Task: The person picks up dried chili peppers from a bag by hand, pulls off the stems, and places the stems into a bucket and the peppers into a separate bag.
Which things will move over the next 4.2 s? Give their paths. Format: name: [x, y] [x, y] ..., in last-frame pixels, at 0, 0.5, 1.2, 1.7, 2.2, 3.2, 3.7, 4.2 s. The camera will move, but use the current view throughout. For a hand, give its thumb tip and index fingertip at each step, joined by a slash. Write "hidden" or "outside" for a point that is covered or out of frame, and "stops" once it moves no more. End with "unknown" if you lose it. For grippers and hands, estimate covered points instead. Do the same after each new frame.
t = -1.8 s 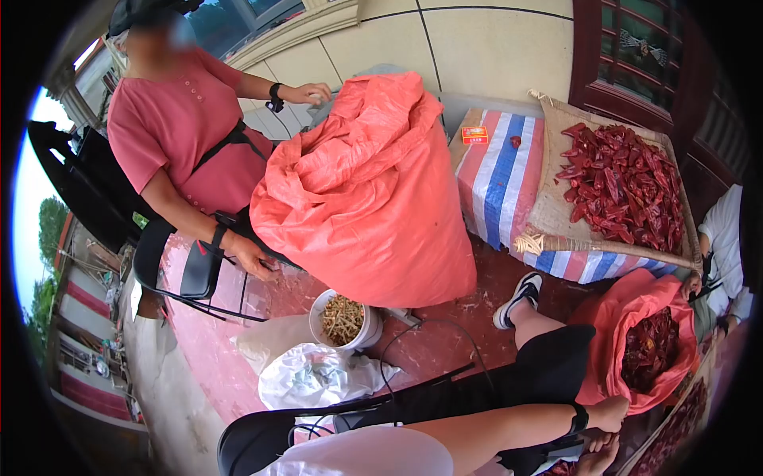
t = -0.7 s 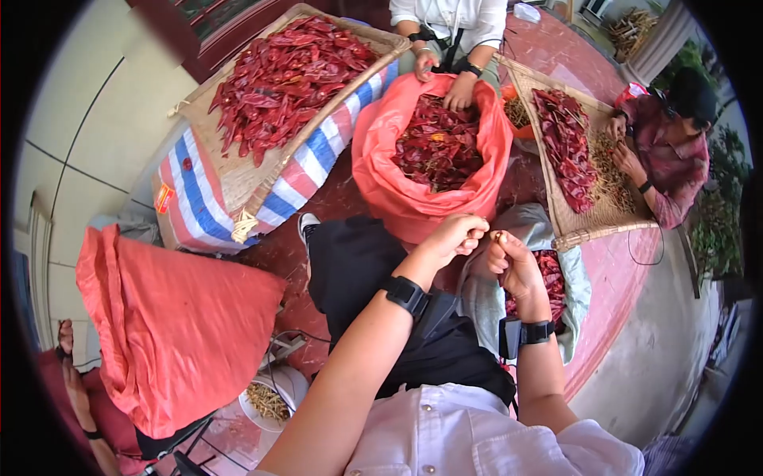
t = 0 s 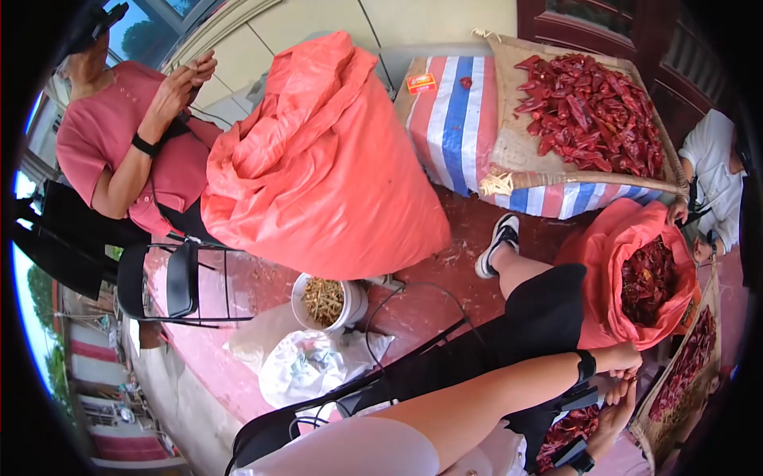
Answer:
left hand: [630, 369]/[627, 376] [641, 346]/[638, 349] [595, 283]/[592, 282] [330, 311]/[329, 314] [268, 293]/[280, 296] [286, 286]/[293, 286] [402, 308]/[411, 287] [669, 269]/[668, 254]
right hand: [636, 381]/[629, 380] [614, 398]/[610, 396] [530, 423]/[533, 425] [553, 419]/[551, 422] [566, 417]/[565, 418] [560, 420]/[559, 420] [574, 412]/[582, 403] [646, 328]/[650, 319]

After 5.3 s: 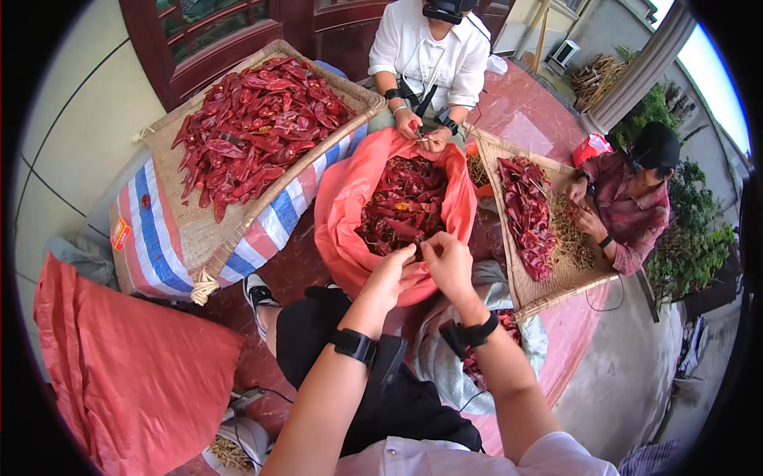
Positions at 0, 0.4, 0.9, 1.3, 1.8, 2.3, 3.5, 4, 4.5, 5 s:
dried red chili pepper: [422, 250] [455, 299] [450, 309] [455, 317] [448, 308] [455, 302] [440, 315] [432, 292] [447, 281] hidden
small bunch of pale chili stems: hidden hidden hidden hidden hidden hidden hidden hidden [399, 260] [385, 254]
left hand: [409, 249]/[411, 247] [432, 291]/[435, 280] [442, 310]/[442, 302] [456, 304]/[456, 300] [447, 289]/[448, 290] [447, 290]/[450, 289] [444, 287]/[441, 286] [424, 269]/[427, 275] [391, 250]/[396, 251] [413, 258]/[416, 263]
right hand: [427, 246]/[430, 248] [453, 308]/[455, 285] [447, 319]/[458, 297] [462, 302]/[451, 295] [457, 301]/[445, 300] [444, 306]/[455, 279] [441, 296]/[426, 299] [434, 297]/[432, 281] [446, 289]/[439, 287] [501, 363]/[515, 345]

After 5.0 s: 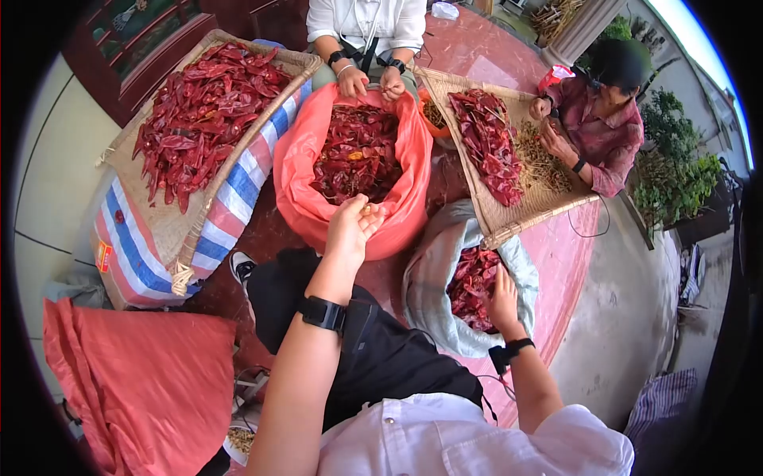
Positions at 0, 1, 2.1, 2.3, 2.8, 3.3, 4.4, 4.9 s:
dried red chili pepper: hidden hidden hidden [374, 164] [357, 185] [377, 208] [380, 220] [368, 200]
small bunch of pale chili stems: [331, 198] [306, 194] hidden hidden hidden hidden hidden hidden
left hand: [360, 197]/[364, 201] [295, 179]/[302, 177] [302, 181]/[307, 182] [311, 180]/[314, 180] [359, 191]/[355, 179] [373, 207]/[374, 208] [371, 202]/[375, 206] [370, 204]/[365, 209]
right hand: [486, 297]/[497, 277] [416, 258]/[416, 257] [385, 171]/[383, 166] [383, 163]/[378, 159] [366, 188]/[354, 177] [371, 226]/[364, 194] [372, 223]/[372, 210] [376, 214]/[372, 211]

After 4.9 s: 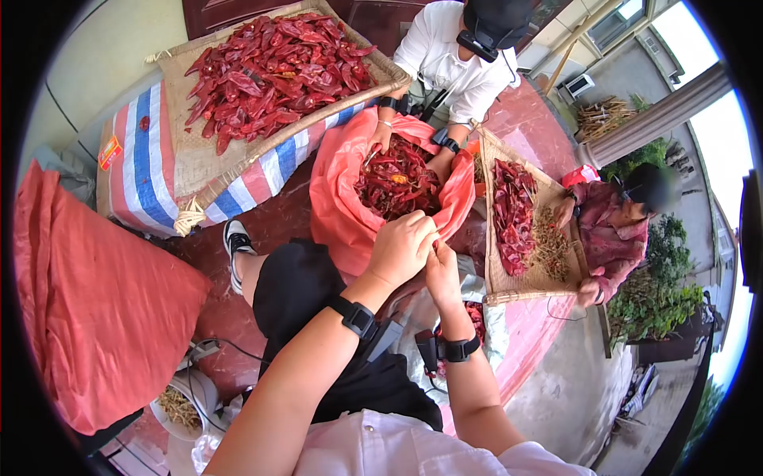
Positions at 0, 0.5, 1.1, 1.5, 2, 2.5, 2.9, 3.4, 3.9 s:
dried red chili pepper: [426, 228] [422, 207] [429, 253] [436, 309] hidden hidden hidden hidden hidden
dried red chili pepper: hidden hidden hidden hidden hidden hidden hidden [394, 213] [416, 201]
small bunch of pale chili stems: hidden hidden [407, 192] [398, 210] hidden hidden hidden hidden hidden
left hand: [433, 233]/[427, 235] [418, 193]/[419, 202] [400, 185]/[402, 190] [396, 196]/[401, 199] [371, 200]/[367, 192] [350, 173]/[345, 167] [354, 171]/[351, 166] [365, 176]/[360, 172] [409, 188]/[412, 185]
right hand: [427, 243]/[421, 238] [421, 214]/[423, 211] [425, 253]/[419, 260] [432, 313]/[434, 304] [421, 304]/[429, 280] [387, 198]/[387, 181] [377, 187]/[367, 171] [400, 217]/[403, 208] [416, 199]/[408, 196]

